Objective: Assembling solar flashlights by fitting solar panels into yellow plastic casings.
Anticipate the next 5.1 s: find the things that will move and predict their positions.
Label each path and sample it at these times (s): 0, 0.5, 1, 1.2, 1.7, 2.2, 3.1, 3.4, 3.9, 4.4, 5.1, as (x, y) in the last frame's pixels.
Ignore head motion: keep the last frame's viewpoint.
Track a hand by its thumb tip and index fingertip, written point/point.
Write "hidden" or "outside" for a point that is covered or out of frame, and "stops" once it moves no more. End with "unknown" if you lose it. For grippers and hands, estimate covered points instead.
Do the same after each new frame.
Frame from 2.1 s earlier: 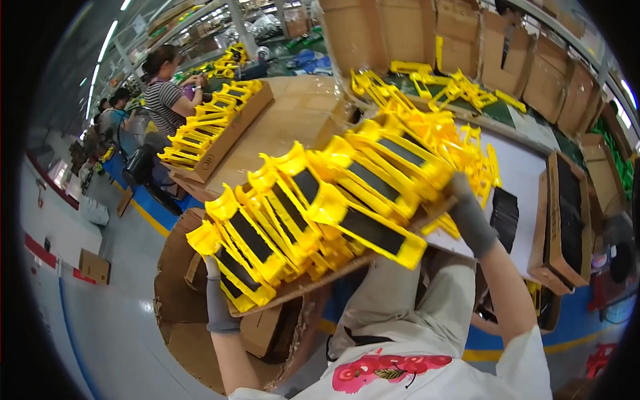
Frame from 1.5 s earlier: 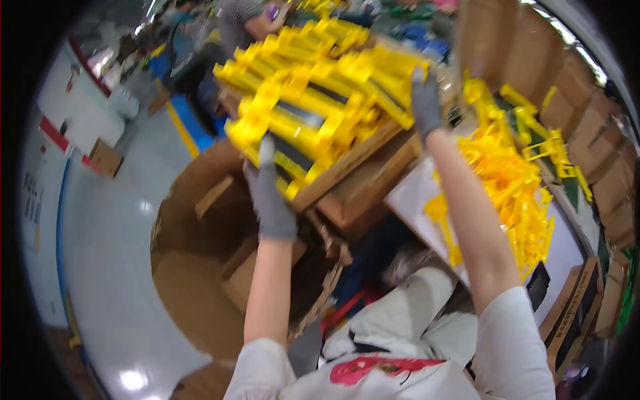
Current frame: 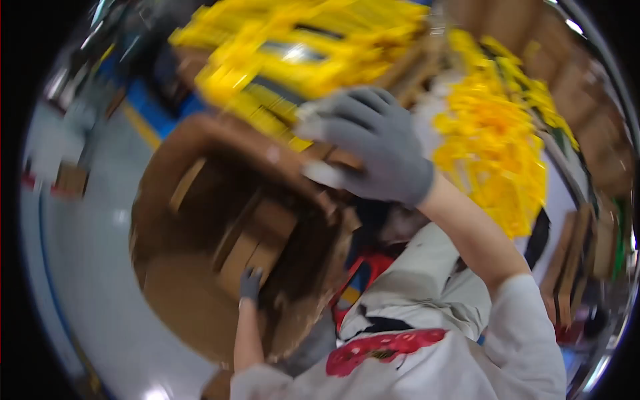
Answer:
shallow brown cardboard tray: (255, 245) (257, 245) (252, 245) (242, 263) (398, 366) (482, 294) (458, 284) stops
yellow plastic casing: hidden hidden hidden hidden hidden hidden hidden (530, 210) (520, 250) (524, 273) (506, 299)
black solar panel: hidden hidden hidden hidden hidden hidden hidden (519, 262) (544, 273) (518, 281) (495, 304)
left hand: (259, 271)/(253, 268) (298, 265)/(290, 260) (242, 252)/(240, 248) (218, 265)/(217, 261) (370, 381)/(375, 372) (446, 342)/(451, 336) (510, 227)/(512, 211) (513, 200)/(512, 190) (499, 245)/(496, 235) (502, 269)/(500, 265) (490, 297)/(490, 291)
right hand: (312, 164)/(312, 133) (312, 192)/(300, 157) (320, 192)/(292, 150) (331, 196)/(316, 136) (455, 348)/(479, 331) (481, 356)/(489, 354) (518, 265)/(526, 257) (515, 262)/(522, 257) (546, 274)/(548, 271) (523, 286)/(523, 281) (501, 311)/(505, 306)

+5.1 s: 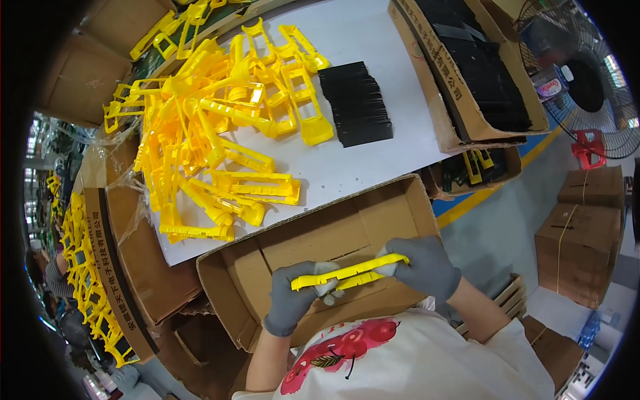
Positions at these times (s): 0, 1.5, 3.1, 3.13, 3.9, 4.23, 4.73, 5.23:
yellow plastic casing: (350, 273) (396, 229) stops
yellow plastic casing: hidden (293, 189) (361, 269) (360, 266) (378, 248) stops
yellow plastic casing: hidden hidden hidden hidden hidden hidden (199, 161) (308, 245)
black solar panel: (355, 275) (401, 232) stops
black solar panel: hidden (395, 143) (360, 270) (360, 266) (380, 250) stops
black solar panel: hidden hidden hidden hidden hidden hidden (374, 132) (336, 246)
left hand: (333, 281)/(335, 266) (254, 213)/(251, 200) (329, 270)/(330, 261) (327, 267)/(327, 259) (274, 166)/(263, 154) (278, 120)/(243, 120) (181, 177)/(179, 167) (284, 262)/(286, 245)
right hand: (375, 271)/(383, 249) (400, 153)/(400, 138) (376, 273)/(386, 260) (377, 271)/(386, 254) (368, 142)/(364, 128) (366, 145)/(359, 123) (373, 128)/(371, 114) (368, 227)/(358, 210)

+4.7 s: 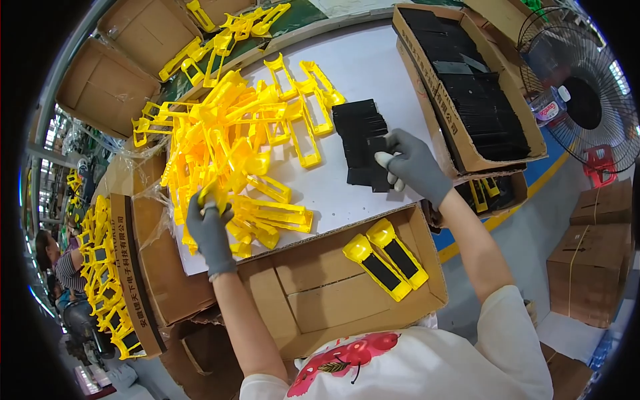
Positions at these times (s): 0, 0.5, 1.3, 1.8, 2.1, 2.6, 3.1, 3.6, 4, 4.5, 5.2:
yellow plastic casing: (225, 185) (314, 263) (334, 275) (343, 292) (348, 276) stops
yellow plastic casing: hidden hidden hidden hidden hidden hidden (220, 205) (323, 247) (327, 249) (338, 260) (343, 276)
black solar panel: (379, 165) (337, 267) (345, 273) (350, 292) (353, 279) (350, 274) stops
black solar panel: hidden hidden hidden hidden hidden hidden (361, 190) (341, 262) (361, 256) (358, 259) (350, 278)
left hand: (207, 196)/(205, 188) (295, 278)/(298, 264) (324, 287)/(326, 275) (323, 294)/(326, 286) (328, 270)/(310, 269) (284, 166)/(263, 159) (203, 223)/(191, 206) (330, 267)/(310, 232) (316, 267)/(313, 243) (315, 273)/(321, 256) (324, 289)/(328, 275)
right hand: (379, 162)/(378, 148) (369, 249)/(362, 234) (366, 268)/(378, 242) (377, 288)/(381, 267) (387, 185)/(388, 174) (381, 186)/(383, 170) (384, 195)/(390, 188) (378, 261)/(381, 262) (371, 264)/(379, 246) (370, 255)/(376, 244) (372, 271)/(375, 243)

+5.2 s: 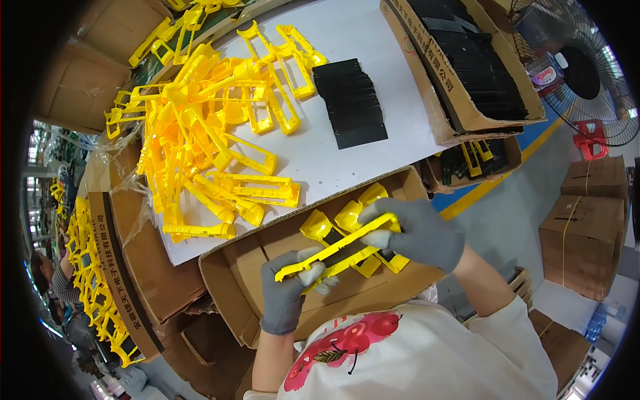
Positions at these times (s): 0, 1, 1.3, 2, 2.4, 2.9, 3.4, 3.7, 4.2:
yellow plastic casing: (337, 252) (314, 254) (315, 261) stops
yellow plastic casing: hidden hidden hidden (300, 215) (323, 232) (332, 254) (279, 290) (297, 270) (301, 275)
black solar panel: (345, 253) (320, 258) stops
black solar panel: hidden hidden (359, 140) (331, 223) (340, 234) (340, 254) (285, 290) (302, 273) (305, 278)
left hand: (316, 266)/(320, 250) (296, 250)/(278, 247) (210, 187)/(216, 167) (275, 239)/(277, 220) (302, 251)/(307, 232) (311, 267)/(313, 252) (267, 286)/(265, 279) (276, 258)/(256, 253) (229, 181)/(231, 170)
right hand: (368, 242)/(368, 211) (377, 141)/(380, 126) (377, 144)/(386, 131) (353, 221)/(353, 207) (352, 227)/(361, 216) (360, 243)/(363, 221) (365, 156)/(362, 141) (348, 142)/(338, 125) (373, 140)/(375, 131)

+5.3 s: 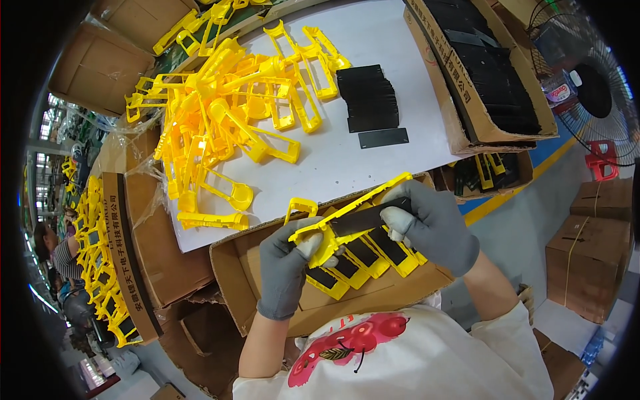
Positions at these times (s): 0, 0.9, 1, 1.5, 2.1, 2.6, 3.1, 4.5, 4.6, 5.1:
yellow plastic casing: (348, 213) (346, 262) (339, 274) (263, 299) (286, 280) stops
yellow plastic casing: (299, 215) (299, 215) (299, 215) (299, 215) (298, 229) (312, 229) (332, 235) (337, 233) (333, 238) (360, 270)
black solar panel: (368, 217) (350, 268) (334, 275) (271, 301) (298, 290) stops
black solar panel: (384, 138) (384, 138) (384, 138) (384, 138) (375, 143) (371, 226) (351, 237) (352, 236) (346, 238) (363, 273)
left hand: (315, 237)/(321, 220) (321, 277)/(322, 262) (317, 288)/(318, 274) (253, 305)/(253, 298) (293, 256)/(277, 237) (300, 265)/(300, 247) (312, 264)/(312, 244) (321, 259)/(320, 242) (318, 264)/(316, 247) (338, 277)/(336, 260)
right hand: (385, 215)/(386, 206) (371, 259)/(371, 241) (366, 267)/(367, 256) (367, 197)/(367, 176) (379, 144)/(380, 129) (381, 222)/(382, 204) (365, 231)/(363, 222) (360, 240)/(371, 224) (362, 238)/(379, 211) (384, 276)/(393, 266)

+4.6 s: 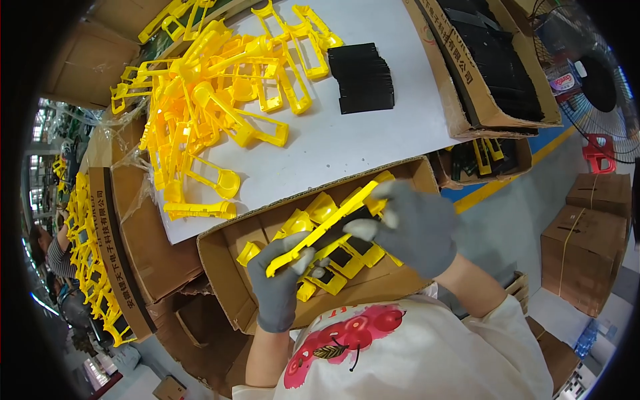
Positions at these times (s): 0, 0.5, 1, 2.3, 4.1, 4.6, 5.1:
yellow plastic casing: (323, 230) (353, 264) (342, 251) stops
yellow plastic casing: (212, 175) (212, 175) (212, 175) (317, 222) (334, 231) (317, 275) (301, 258)
black solar panel: (338, 228) (357, 265) (347, 254) stops
black solar panel: hidden hidden (366, 106) (345, 222) (346, 233) (322, 275) (305, 261)
left hand: (308, 255)/(306, 235) (330, 267)/(329, 249) (301, 228)/(289, 204) (295, 240)/(292, 217) (314, 252)/(313, 237) (291, 276)/(293, 264) (216, 208)/(229, 186)
right hand: (356, 226)/(374, 198) (380, 265)/(388, 255) (369, 119)/(359, 103) (364, 220)/(361, 201) (376, 206)/(393, 159) (357, 279)/(366, 252) (387, 126)/(388, 112)

